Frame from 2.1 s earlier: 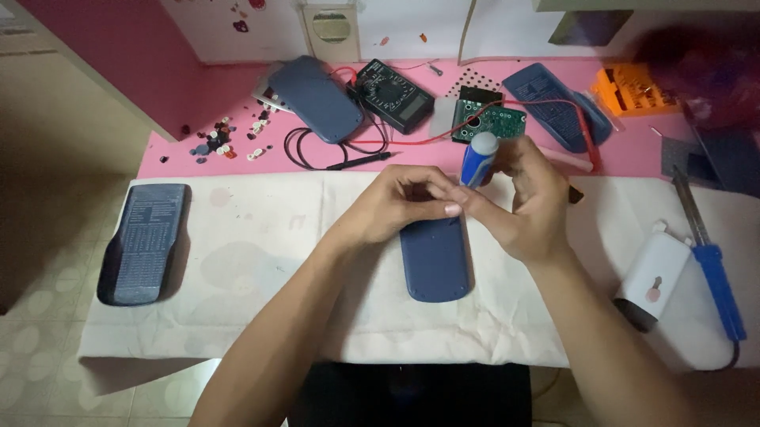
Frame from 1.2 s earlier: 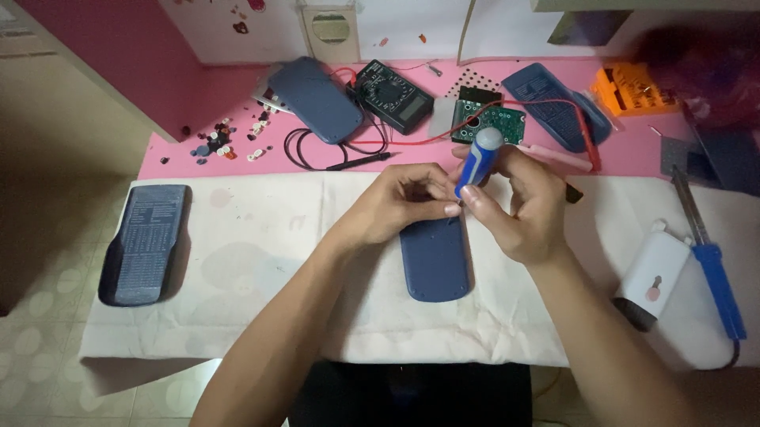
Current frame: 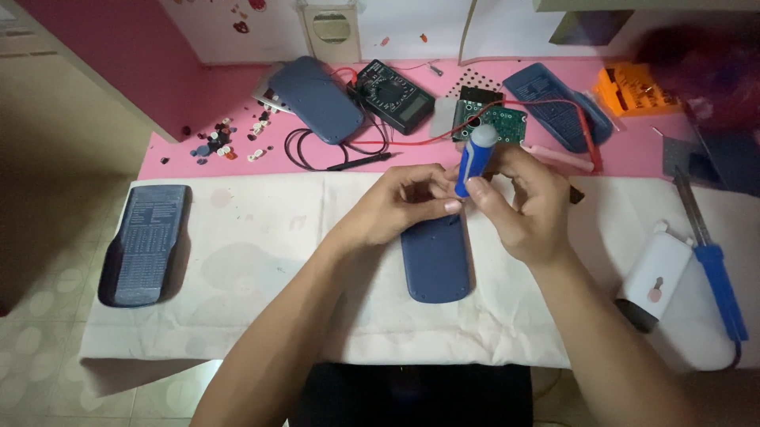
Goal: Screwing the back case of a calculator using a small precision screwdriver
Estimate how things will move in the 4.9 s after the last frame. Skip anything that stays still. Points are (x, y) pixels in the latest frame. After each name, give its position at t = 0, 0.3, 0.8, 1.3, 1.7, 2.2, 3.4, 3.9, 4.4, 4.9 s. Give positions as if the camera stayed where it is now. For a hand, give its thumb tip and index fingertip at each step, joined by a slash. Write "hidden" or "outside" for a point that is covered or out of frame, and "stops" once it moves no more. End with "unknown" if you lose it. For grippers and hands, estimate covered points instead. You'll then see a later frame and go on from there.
right hand: (467, 179)/(466, 161) (458, 185)/(476, 157) (459, 185)/(470, 165) (459, 186)/(461, 172) (456, 192)/(477, 166) (452, 191)/(465, 164) (463, 191)/(466, 168) (452, 197)/(469, 172) (462, 189)/(470, 173) (460, 194)/(473, 161)

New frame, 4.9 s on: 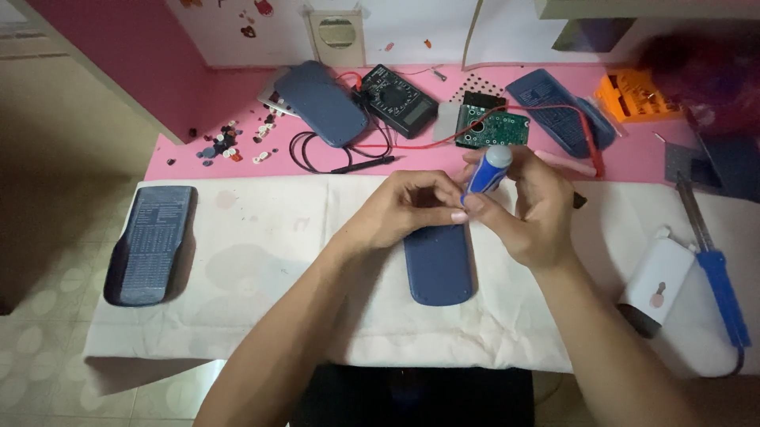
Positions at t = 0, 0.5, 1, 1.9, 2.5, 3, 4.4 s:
right hand: (463, 196)/(476, 164) (479, 192)/(467, 167) (473, 188)/(483, 170) (512, 162)/(480, 128) (505, 178)/(480, 155) (479, 174)/(486, 149) (478, 161)/(532, 169)

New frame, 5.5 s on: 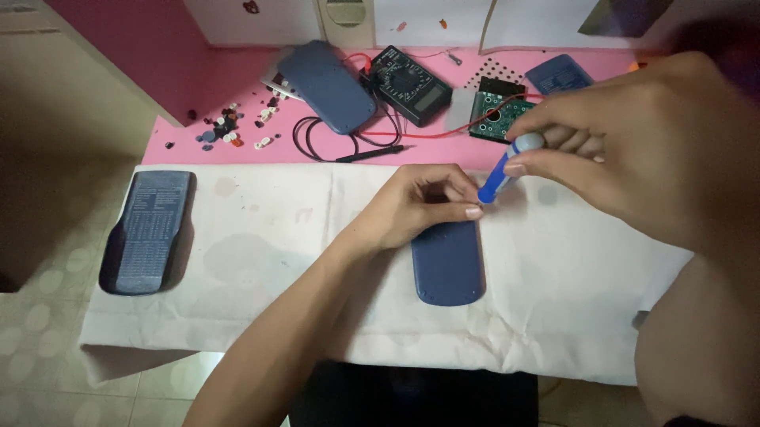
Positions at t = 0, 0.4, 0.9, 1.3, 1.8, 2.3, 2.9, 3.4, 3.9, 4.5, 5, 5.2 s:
blue and grey precision screwdriver: (500, 176) (496, 183) (547, 122) (475, 176) (479, 181) (490, 182) (498, 180) (494, 182) (492, 186) stops
dark blue calculator: (448, 241) (448, 241) (448, 241) (445, 239) (463, 237) (470, 240) (462, 216) (463, 215) (464, 223) stops
left hand: (479, 213)/(476, 207) (478, 214)/(476, 208) (433, 158)/(438, 151) (436, 201)/(438, 171) (448, 196)/(425, 180) (431, 213)/(470, 207) (442, 185)/(440, 177) (465, 228)/(480, 220) (465, 224)/(475, 219) (464, 223)/(480, 215) (466, 223)/(475, 217) (467, 222)/(474, 218)
right hand: (508, 169)/(515, 135) (489, 171)/(533, 157) (528, 148)/(552, 101) (483, 194)/(472, 163) (478, 200)/(482, 163) (481, 197)/(496, 157) (488, 199)/(500, 175) (474, 219)/(486, 190) (490, 173)/(561, 182) (481, 183)/(525, 171) (477, 186)/(516, 145) (479, 180)/(534, 168)

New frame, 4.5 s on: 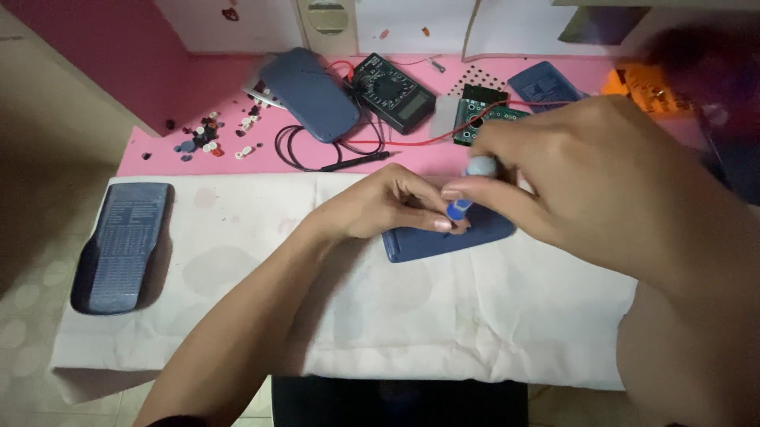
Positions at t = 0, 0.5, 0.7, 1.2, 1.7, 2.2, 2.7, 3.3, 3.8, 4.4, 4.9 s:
right hand: (462, 192)/(506, 180) (457, 195)/(495, 154) (459, 190)/(514, 177) (471, 177)/(472, 147) (460, 171)/(492, 150) (471, 151)/(512, 155) (456, 153)/(517, 163) (458, 184)/(503, 170) (471, 190)/(497, 155) (480, 187)/(486, 153) (479, 185)/(480, 150)

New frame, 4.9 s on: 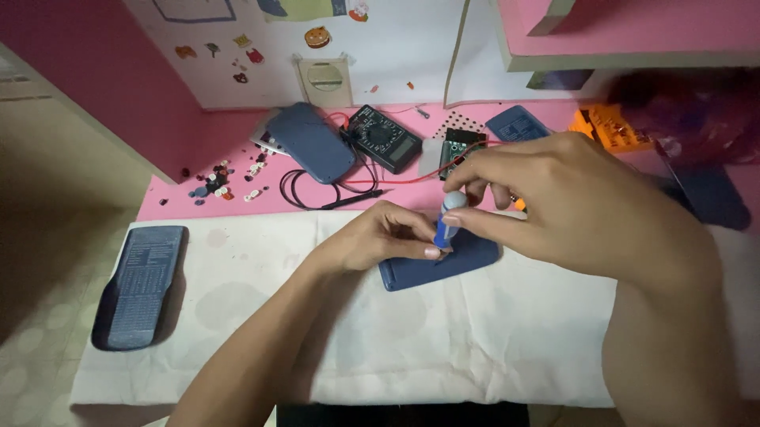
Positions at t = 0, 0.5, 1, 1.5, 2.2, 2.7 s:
right hand: (452, 221)/(452, 192) (453, 218)/(452, 196) (451, 220)/(451, 196) (451, 223)/(465, 203) (446, 224)/(447, 196) (442, 230)/(446, 196)

